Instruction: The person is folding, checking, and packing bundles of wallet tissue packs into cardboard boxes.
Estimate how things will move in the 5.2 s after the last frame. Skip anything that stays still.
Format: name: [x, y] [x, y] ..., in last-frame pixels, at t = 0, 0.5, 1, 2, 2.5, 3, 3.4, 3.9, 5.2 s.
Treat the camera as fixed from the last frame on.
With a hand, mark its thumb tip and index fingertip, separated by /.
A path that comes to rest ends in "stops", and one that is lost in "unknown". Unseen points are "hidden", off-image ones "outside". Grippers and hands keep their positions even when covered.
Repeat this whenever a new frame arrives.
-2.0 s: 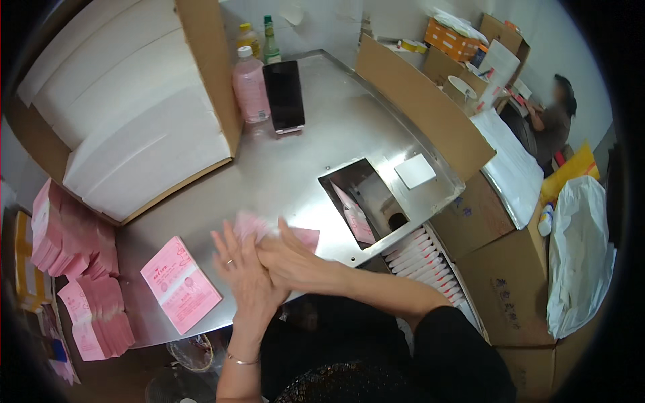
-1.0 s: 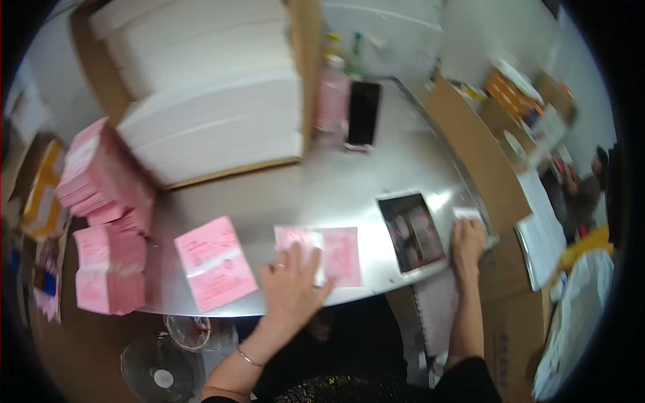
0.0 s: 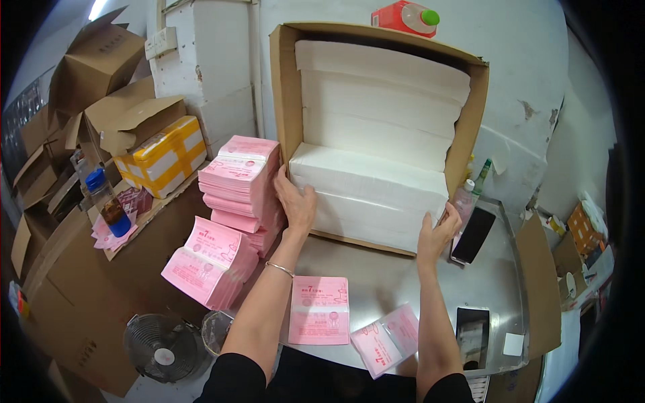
stack of white folded tissues: hidden hidden [427, 194] [528, 292] [525, 299] [525, 299] [525, 299] [525, 299] [523, 319]
stack of white folded tissues: hidden hidden [389, 186] [452, 281] [494, 271] [516, 297] stops
stack of white folded tissues: hidden hidden [350, 179] [414, 270] [428, 273] [432, 276] [479, 263] [516, 276] [516, 276]
stack of white folded tissues: hidden hidden [317, 171] [383, 262] [396, 266] [400, 271] [410, 269] [456, 272] [513, 256]
left hand: [308, 187]/[283, 166] [305, 182]/[292, 162] [332, 189]/[312, 159] [383, 265]/[358, 238] [393, 267]/[372, 240] [414, 272]/[384, 242] [415, 286]/[389, 244] [451, 265]/[446, 266] [399, 372]/[408, 353]
right hand: [428, 215]/[446, 204] [419, 203]/[438, 187] [405, 200]/[421, 187] [500, 312]/[510, 289] [480, 296]/[493, 281] [420, 297]/[437, 275] [460, 289]/[475, 271] [526, 296]/[533, 293] [510, 321]/[526, 313]

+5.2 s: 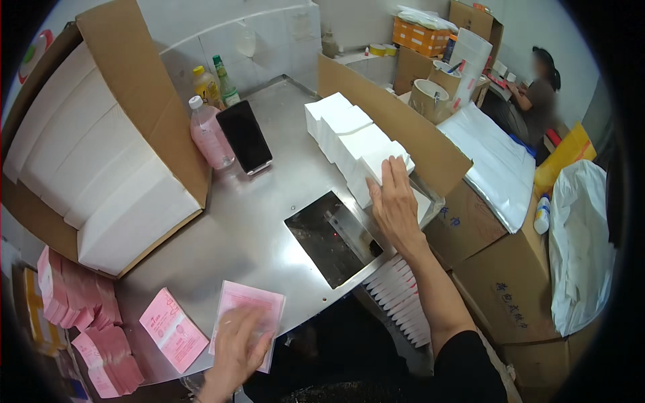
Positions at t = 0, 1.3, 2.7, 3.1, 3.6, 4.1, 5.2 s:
pink wallet tissue pack: [247, 324] [284, 289] [351, 237] hidden hidden hidden hidden
pink wallet tissue pack: [174, 330] [174, 330] [177, 324] [228, 307] [289, 285] [273, 282] [288, 277]
left hand: [280, 334]/[271, 310] [287, 317]/[277, 295] [183, 339]/[175, 329] [232, 324]/[229, 321] [293, 318]/[272, 294] [284, 304]/[265, 282] [294, 296]/[274, 289]
right hand: [372, 184]/[385, 162] [334, 261]/[323, 240] [373, 179]/[376, 176] [379, 175]/[380, 175] [307, 317]/[289, 307] [358, 201]/[359, 187] [377, 177]/[377, 180]

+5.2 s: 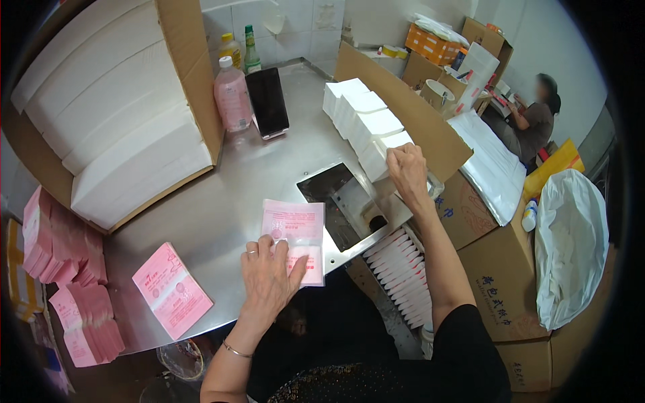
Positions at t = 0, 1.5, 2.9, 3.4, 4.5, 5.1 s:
pink wallet tissue pack: [293, 243] [356, 208] hidden hidden hidden hidden
pink wallet tissue pack: [172, 290] [181, 272] [291, 249] [295, 251] [292, 245] [301, 253]
left hand: [302, 259]/[284, 250] [177, 279]/[162, 262] [290, 267]/[293, 250] [291, 266]/[295, 248] [312, 266]/[287, 237] [307, 273]/[297, 250]
right hand: [390, 155]/[388, 159] [380, 206]/[386, 203] [384, 155]/[387, 147] [394, 155]/[393, 145] [385, 156]/[388, 156] [401, 154]/[401, 137]

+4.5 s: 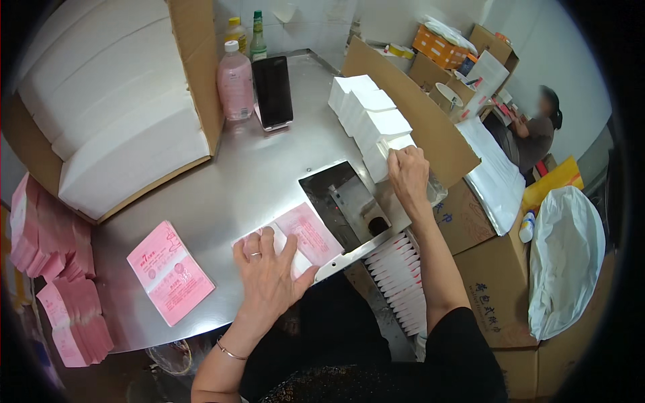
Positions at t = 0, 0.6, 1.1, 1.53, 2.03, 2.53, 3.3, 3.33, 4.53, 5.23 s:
pink wallet tissue pack: [291, 245] [300, 253] [303, 252] [291, 252] [338, 214] [359, 209] hidden hidden hidden hidden
pink wallet tissue pack: [170, 273] [170, 273] [170, 273] [170, 273] [170, 273] [187, 262] [287, 248] [291, 246] [304, 251] [329, 208]
left hand: [311, 267]/[287, 236] [305, 274]/[296, 250] [304, 274]/[295, 250] [282, 277]/[275, 244] [256, 296]/[261, 284] [191, 284]/[190, 270] [292, 278]/[277, 244] [294, 277]/[276, 241] [310, 265]/[292, 254] [277, 290]/[270, 255]
right hand: [389, 157]/[391, 157] [407, 157]/[408, 140] [389, 157]/[391, 156] [309, 300]/[292, 288] [345, 217]/[343, 211] [387, 159]/[390, 159] [304, 276]/[292, 257] [303, 268]/[294, 247] [397, 166]/[395, 155] [332, 206]/[330, 204]

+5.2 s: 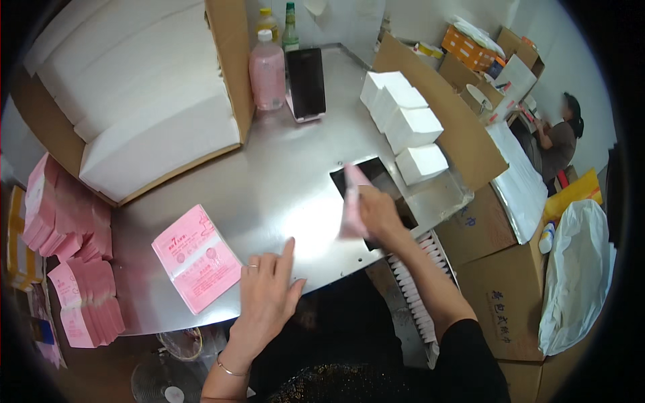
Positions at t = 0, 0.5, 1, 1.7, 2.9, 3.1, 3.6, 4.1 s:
pink wallet tissue pack: [354, 203] [385, 204] hidden hidden hidden hidden hidden hidden
pink wallet tissue pack: [198, 259] [194, 252] [301, 241] [302, 243] [362, 203] [371, 196] [371, 196] hidden
pink wallet tissue pack: hidden hidden [196, 260] [196, 260] [196, 260] [192, 257] [298, 236] [330, 242]
left hand: [296, 283]/[292, 248] [196, 286]/[196, 268] [302, 263]/[304, 253] [311, 267]/[300, 229] [285, 291]/[292, 280] [195, 292]/[189, 278] [302, 271]/[306, 256] [323, 274]/[332, 256]
right hand: [357, 200]/[355, 198] [415, 161]/[419, 165] [420, 163]/[417, 156] [337, 234]/[336, 224] [367, 204]/[367, 209] [392, 175]/[397, 164] [412, 172]/[416, 172] [426, 174]/[425, 157]

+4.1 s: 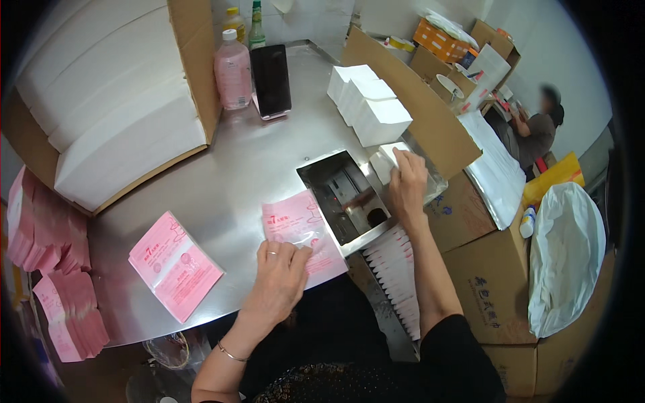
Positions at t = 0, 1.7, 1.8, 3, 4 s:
pink wallet tissue pack: [303, 239] [335, 196] [332, 199] hidden hidden
pink wallet tissue pack: [175, 265] [175, 265] [175, 265] [300, 236] [284, 236]
left hand: [299, 271]/[306, 253] [274, 287]/[283, 265] [274, 293]/[282, 277] [290, 271]/[296, 254] [304, 254]/[280, 229]
right hand: [397, 167]/[395, 150] [329, 202]/[328, 197] [335, 207]/[335, 202] [376, 186]/[372, 170] [387, 173]/[391, 177]

